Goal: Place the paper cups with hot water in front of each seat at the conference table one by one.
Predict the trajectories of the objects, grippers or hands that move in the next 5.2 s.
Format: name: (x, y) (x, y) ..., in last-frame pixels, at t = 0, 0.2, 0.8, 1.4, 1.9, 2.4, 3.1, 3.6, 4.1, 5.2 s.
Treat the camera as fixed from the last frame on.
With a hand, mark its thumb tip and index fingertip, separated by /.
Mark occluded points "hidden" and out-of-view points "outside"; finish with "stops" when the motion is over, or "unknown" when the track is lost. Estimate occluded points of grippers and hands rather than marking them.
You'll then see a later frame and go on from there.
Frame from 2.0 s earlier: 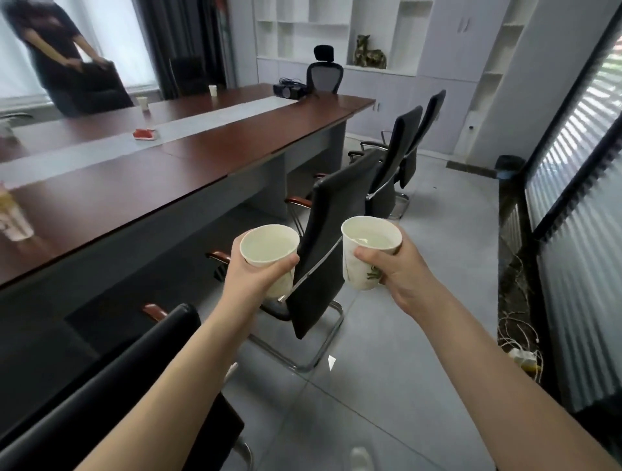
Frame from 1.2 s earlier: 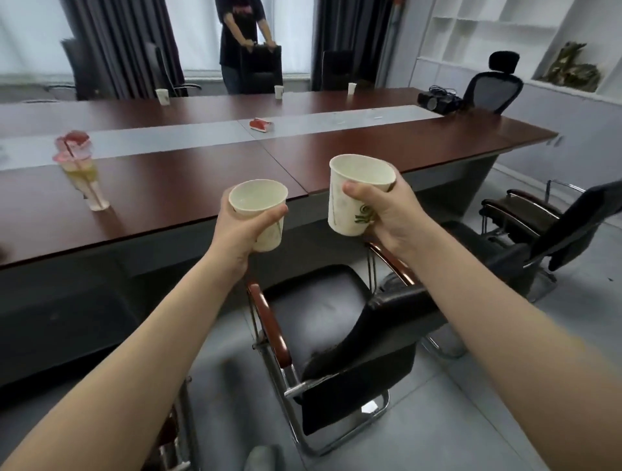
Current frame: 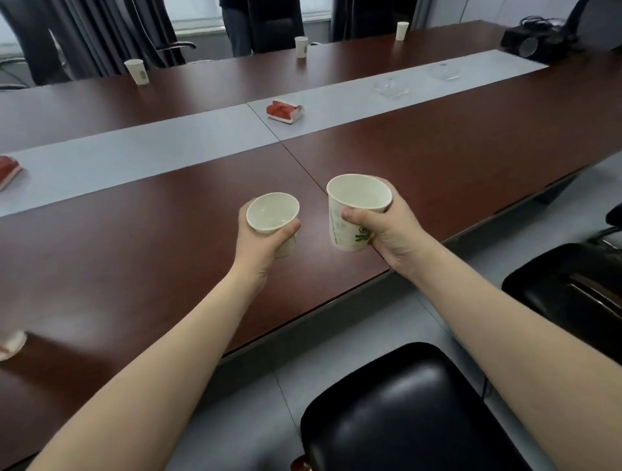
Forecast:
white paper cup with green logo: (274, 223) (280, 231) (287, 237) (286, 239) stops
white paper cup with green logo: (356, 212) (341, 227) (333, 233) (329, 236) (361, 218) outside hidden hidden hidden outside
left hand: (302, 226)/(267, 200) (303, 234)/(275, 212) (304, 243)/(280, 224) (304, 247)/(262, 222) (313, 191)/(283, 179) outside unknown
right hand: (340, 222)/(352, 184) (328, 235)/(338, 205) (318, 237)/(329, 215) (315, 240)/(327, 216) (342, 224)/(359, 187) outside unknown

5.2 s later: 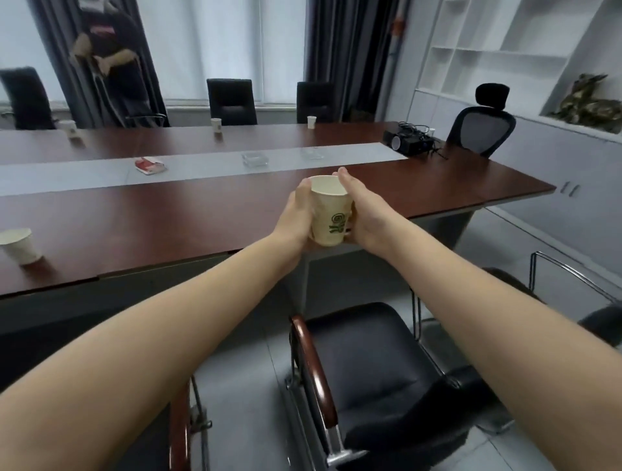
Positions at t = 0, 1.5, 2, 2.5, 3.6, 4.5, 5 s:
white paper cup with green logo: (330, 210) (294, 200) (293, 202) (292, 200) (292, 200) hidden hidden
left hand: (307, 177)/(335, 186) (285, 193)/(293, 195) (285, 196)/(292, 196) (274, 187)/(277, 194) (112, 207)/(114, 217) unknown
right hand: (337, 172)/(326, 178) (299, 191)/(295, 189) (299, 193)/(297, 193) (306, 183)/(308, 191) (189, 203)/(198, 203) unknown

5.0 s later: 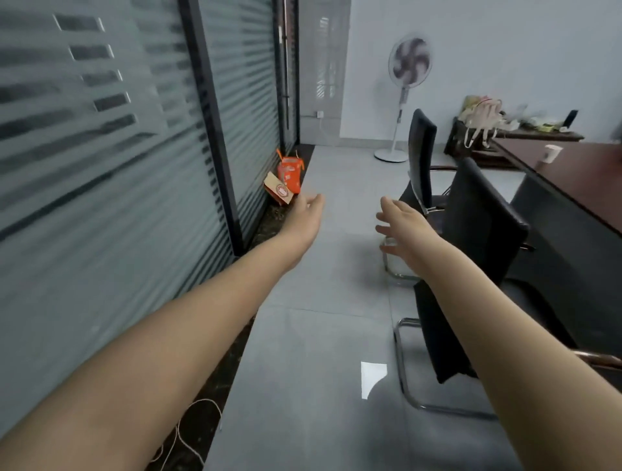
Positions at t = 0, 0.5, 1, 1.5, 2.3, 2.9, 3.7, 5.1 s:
left hand: (321, 191)/(320, 197) (328, 150)/(328, 155) (315, 127)/(315, 131) (328, 109)/(328, 113) (341, 95)/(341, 98) (386, 90)/(387, 92) (457, 88)/(460, 91) (604, 94)/(610, 97)
right hand: (383, 199)/(378, 203) (366, 150)/(364, 157) (338, 125)/(342, 130) (344, 111)/(349, 114) (356, 96)/(359, 100) (394, 92)/(399, 97) (462, 90)/(466, 95) (604, 101)/(607, 106)

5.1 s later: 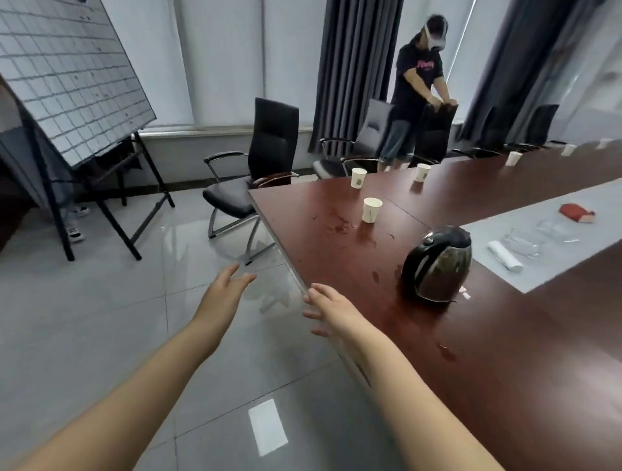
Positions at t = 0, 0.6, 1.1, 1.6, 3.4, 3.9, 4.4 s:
white paper cup with green logo: (371, 210) (371, 210) (371, 210) (371, 210) (387, 211) (407, 357) outside
left hand: (251, 271)/(241, 258) (330, 186)/(325, 179) (351, 183)/(350, 179) (367, 194)/(370, 197) (389, 193)/(399, 208) (425, 361)/(439, 386) outside
right hand: (308, 288)/(307, 283) (352, 213)/(354, 217) (378, 196)/(379, 201) (380, 202)/(385, 209) (399, 208)/(396, 207) (397, 316)/(403, 319) outside

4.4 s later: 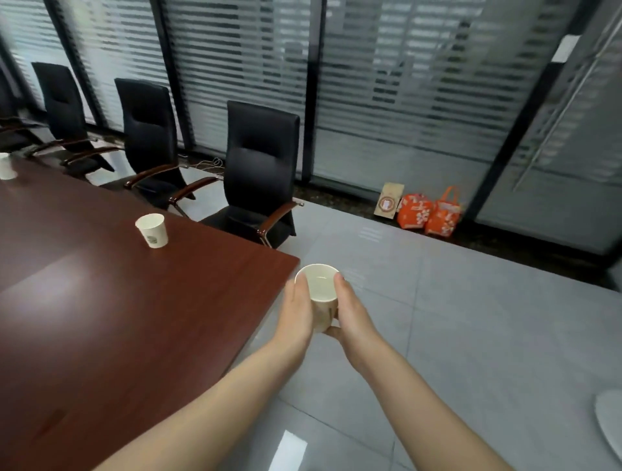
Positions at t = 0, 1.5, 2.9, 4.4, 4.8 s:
white paper cup with green logo: (319, 296) (372, 133) (298, 95) (168, 70) (137, 66)
left hand: (305, 275)/(318, 275) (365, 123)/(368, 128) (293, 89)/(293, 92) (162, 63)/(162, 67) (130, 58)/(131, 63)
right hand: (332, 274)/(313, 279) (379, 121)/(373, 124) (298, 89)/(294, 91) (167, 65)/(164, 68) (137, 61)/(133, 64)

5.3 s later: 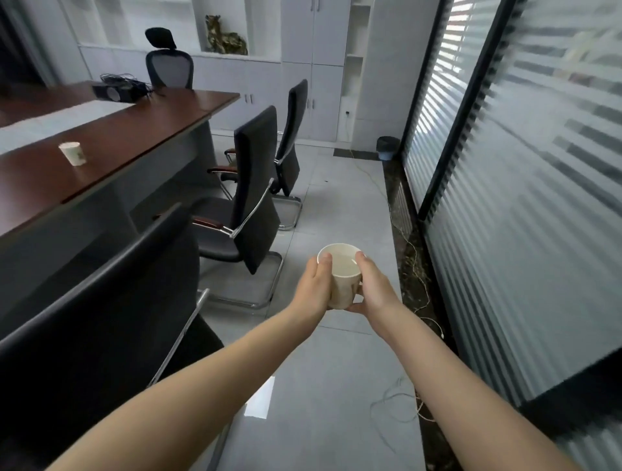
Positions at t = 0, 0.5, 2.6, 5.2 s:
white paper cup with green logo: (340, 275) (332, 173) (259, 66) (186, 105)
left hand: (324, 250)/(332, 254) (322, 156)/(325, 162) (251, 58)/(250, 65) (177, 100)/(177, 106)
right hand: (359, 254)/(345, 254) (342, 160)/(334, 164) (260, 57)/(259, 61) (186, 95)/(187, 101)

